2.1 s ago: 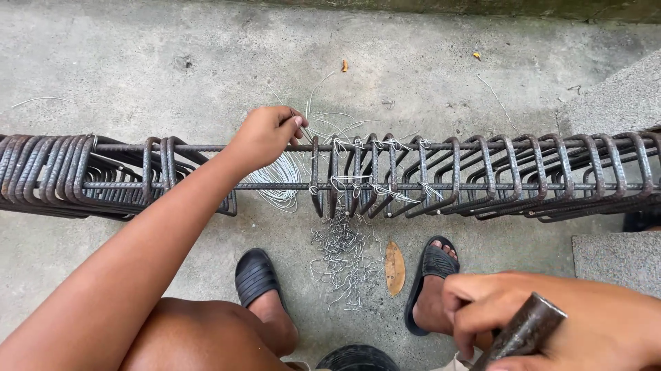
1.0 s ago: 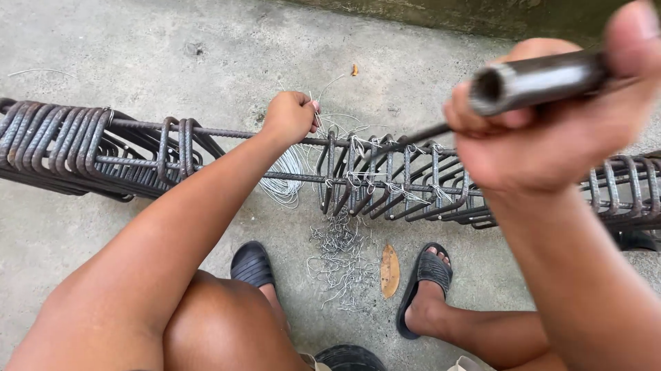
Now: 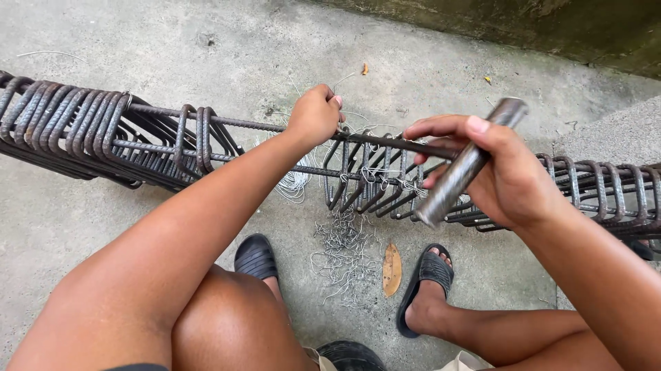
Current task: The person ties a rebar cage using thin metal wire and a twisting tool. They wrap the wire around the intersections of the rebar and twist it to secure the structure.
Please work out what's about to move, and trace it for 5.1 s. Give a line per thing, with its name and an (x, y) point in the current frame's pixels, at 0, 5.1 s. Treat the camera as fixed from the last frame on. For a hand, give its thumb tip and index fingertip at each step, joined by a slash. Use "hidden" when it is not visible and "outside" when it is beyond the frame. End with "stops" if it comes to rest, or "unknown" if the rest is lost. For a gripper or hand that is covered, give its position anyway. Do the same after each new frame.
left hand: (334, 99)/(337, 106) (352, 176)/(355, 161)

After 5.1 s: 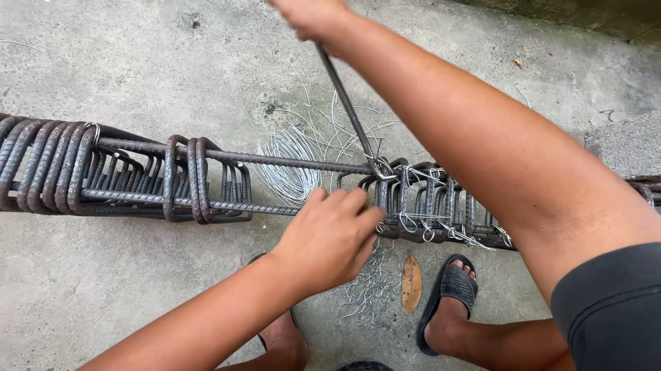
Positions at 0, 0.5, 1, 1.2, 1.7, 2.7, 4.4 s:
T-handled metal wire twisting tool: hidden (276, 140) (200, 104) (249, 175) (319, 274) (404, 299) (425, 282)
short piece of thin tie wire: hidden hidden hidden (397, 155) (381, 163) (372, 159) (368, 147)
left hand: (371, 236)/(374, 215) (368, 254)/(393, 225) (370, 246)/(382, 226) (369, 279)/(375, 263) outside outside unknown

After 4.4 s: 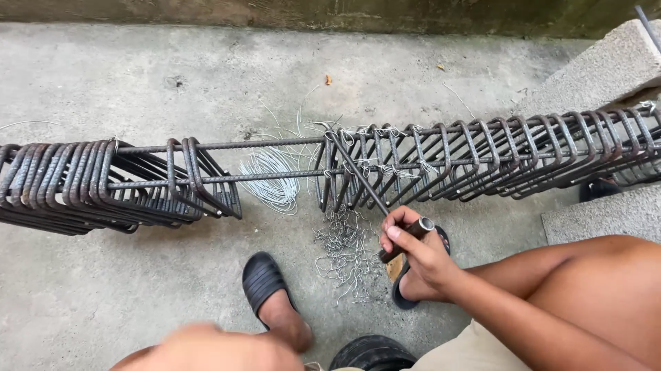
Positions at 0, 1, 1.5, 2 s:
T-handled metal wire twisting tool: (380, 206) (358, 239) (376, 240) (448, 164)
right hand: (392, 233)/(389, 231) (354, 269)/(359, 286) (398, 236)/(400, 265) (520, 115)/(499, 145)

